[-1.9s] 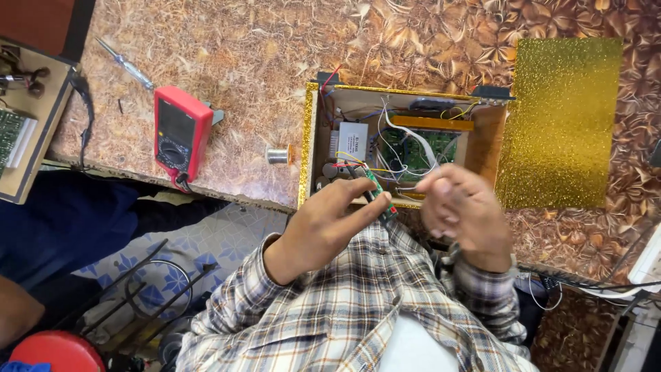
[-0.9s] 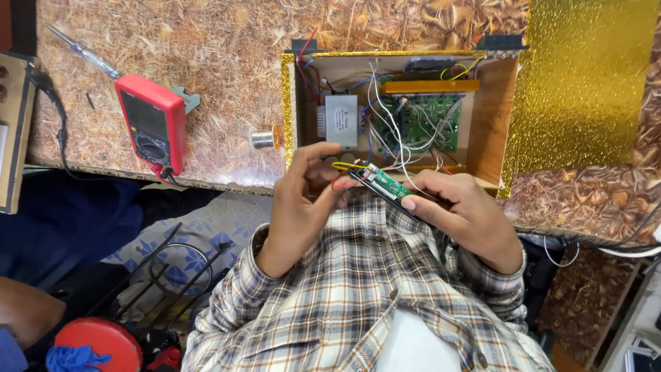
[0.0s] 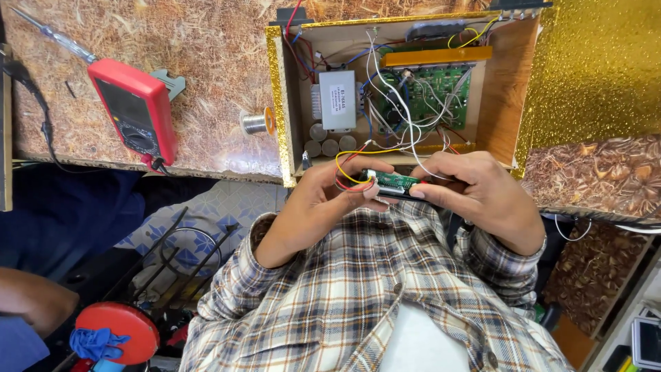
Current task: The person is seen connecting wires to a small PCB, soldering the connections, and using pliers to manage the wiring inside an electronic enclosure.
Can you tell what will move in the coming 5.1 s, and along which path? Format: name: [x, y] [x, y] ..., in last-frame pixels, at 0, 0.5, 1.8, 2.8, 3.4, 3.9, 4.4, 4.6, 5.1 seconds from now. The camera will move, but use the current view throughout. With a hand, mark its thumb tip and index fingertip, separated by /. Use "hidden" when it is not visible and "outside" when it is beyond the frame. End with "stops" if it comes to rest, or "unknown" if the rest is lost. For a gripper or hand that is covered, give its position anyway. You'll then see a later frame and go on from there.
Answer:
small green PCB module with black faceplate: [395, 185] [404, 182] [393, 212] [390, 175] [387, 172] [385, 171] [381, 169] stops
white wire: [408, 116] [440, 107] [429, 92] [432, 100] [413, 106] [412, 103] [401, 108] [402, 108] [415, 102]
left hand: [375, 192]/[391, 170] [371, 182]/[394, 167] [404, 190]/[405, 168] [379, 185]/[390, 148] [381, 185]/[394, 145] [382, 187]/[393, 146] [380, 187]/[387, 141] [374, 183]/[381, 153] [371, 173]/[375, 147]
right hand: [411, 189]/[407, 183] [499, 161]/[451, 189] [414, 170]/[357, 167] [406, 176]/[409, 166] [396, 174]/[395, 164] [396, 172]/[395, 161] [384, 170]/[388, 163] [383, 173]/[378, 165] [377, 165]/[369, 158]

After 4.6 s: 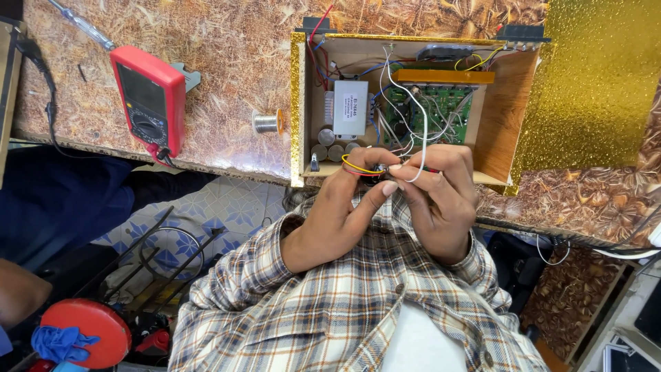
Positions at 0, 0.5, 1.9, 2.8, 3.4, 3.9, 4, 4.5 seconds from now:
small green PCB module with black faceplate: [393, 170] [392, 168] [417, 180] [409, 179] stops
white wire: [423, 114] [434, 110] [439, 104] [399, 99] [387, 98] [396, 98] [393, 98] [377, 105]
left hand: [388, 183]/[396, 156] [385, 173]/[390, 151] [391, 182]/[408, 162] [381, 171]/[391, 168] [388, 181]/[388, 163] [357, 191]/[386, 163] [358, 195]/[386, 161] [381, 198]/[380, 172]
right hand: [398, 174]/[393, 166] [391, 167]/[384, 160] [402, 164]/[391, 153] [398, 190]/[412, 156] [397, 190]/[416, 154] stops

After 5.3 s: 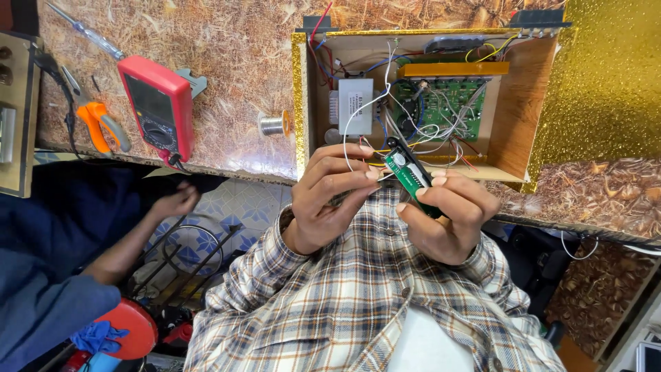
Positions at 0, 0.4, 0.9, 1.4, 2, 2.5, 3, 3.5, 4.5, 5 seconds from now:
small green PCB module with black faceplate: [411, 177] [410, 180] [408, 180] [408, 182] [401, 184] [392, 177] [386, 169] [386, 166] [358, 158] [383, 159]
white wire: [359, 110] [365, 109] [362, 109] [357, 111] [370, 109] [368, 105] [363, 102] [362, 99] [370, 86] [360, 95]
soldering iron with black handle: hidden hidden hidden hidden hidden hidden hidden hidden outside [649, 142]
left hand: [379, 184]/[378, 177] [380, 182]/[380, 178] [388, 183]/[382, 178] [388, 191]/[382, 180] [376, 190]/[368, 180] [364, 179]/[358, 171] [359, 173]/[351, 166] [358, 167]/[351, 161] [335, 154]/[331, 148] [366, 155]/[356, 157]
right hand: [397, 195]/[403, 209] [396, 204]/[402, 211] [401, 199]/[400, 211] [399, 199]/[398, 211] [383, 205]/[389, 213] [425, 245]/[455, 199] [424, 224]/[447, 195] [424, 195]/[437, 177] outside unknown

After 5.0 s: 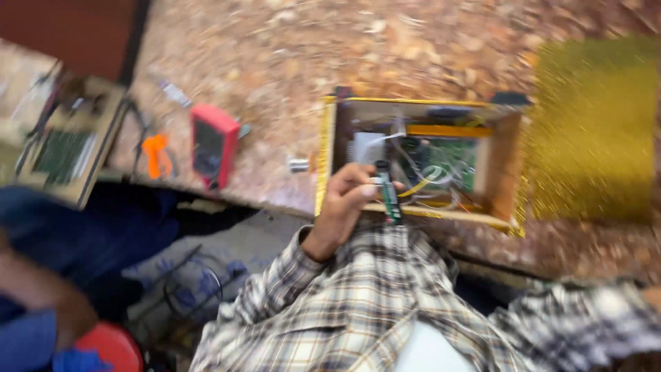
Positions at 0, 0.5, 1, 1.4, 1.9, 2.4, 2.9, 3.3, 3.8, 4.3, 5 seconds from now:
small green PCB module with black faceplate: [388, 192] [381, 200] [372, 217] [359, 228] [364, 223] [366, 220] [378, 214] [378, 212] [380, 210] [381, 205] [381, 204]
white wire: [372, 143] [360, 153] [347, 174] [350, 166] [353, 157] [357, 148] [360, 141] stops
white spool of solder: [299, 164] [299, 164] [299, 164] [336, 153] [399, 133] [496, 102] [542, 121] stops
soldering iron with black handle: [610, 197] [446, 152] [276, 107] [267, 127] [261, 140] [567, 39] [608, 81] [601, 77] outside [617, 234] [613, 229]
left hand: [374, 188]/[367, 190] [369, 192]/[368, 192] [366, 208]/[366, 202] [352, 215]/[355, 210] [357, 212]/[356, 209] [354, 208]/[352, 207] [368, 198]/[361, 199] [366, 200]/[362, 199] [367, 197]/[363, 196] stops

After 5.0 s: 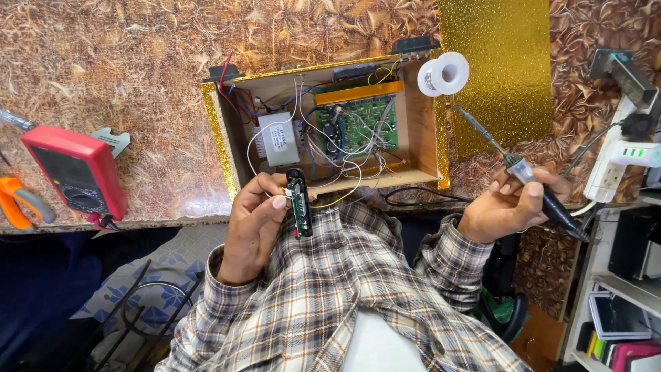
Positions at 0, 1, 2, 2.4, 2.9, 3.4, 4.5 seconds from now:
small green PCB module with black faceplate: [299, 204] [294, 206] [298, 203] [285, 204] [283, 200] stops
white wire: [256, 135] [250, 140] [255, 139] [242, 142] stops
soldering iron with black handle: [522, 173] [523, 179] [401, 184] [406, 206] [387, 222] stops
left hand: [283, 197]/[278, 196] [278, 199]/[276, 199] [282, 199]/[280, 195] [270, 197]/[271, 194] [267, 194]/[269, 190] stops
right hand: [535, 186]/[536, 178] [539, 195]/[539, 183] [425, 177]/[405, 176] [422, 215]/[419, 199] [398, 244]/[400, 231] stops

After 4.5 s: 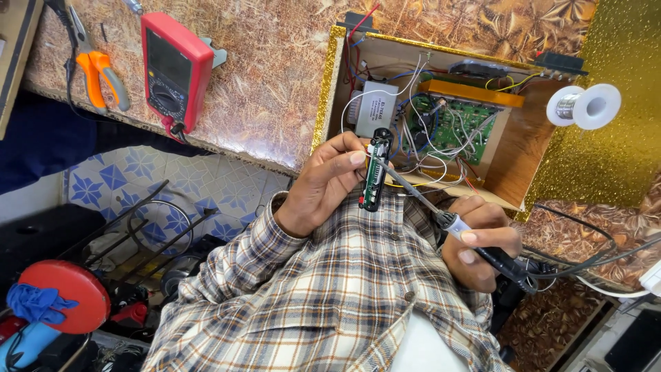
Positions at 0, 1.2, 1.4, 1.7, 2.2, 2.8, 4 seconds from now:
soldering iron with black handle: [459, 228] [469, 215] [470, 217] [469, 215] [467, 215] [469, 218] [501, 223]
right hand: [466, 254]/[470, 243] [492, 234]/[494, 218] [490, 232]/[493, 216] [491, 234]/[492, 217] [489, 233]/[491, 217] [489, 236]/[492, 218] [523, 238]/[522, 224]

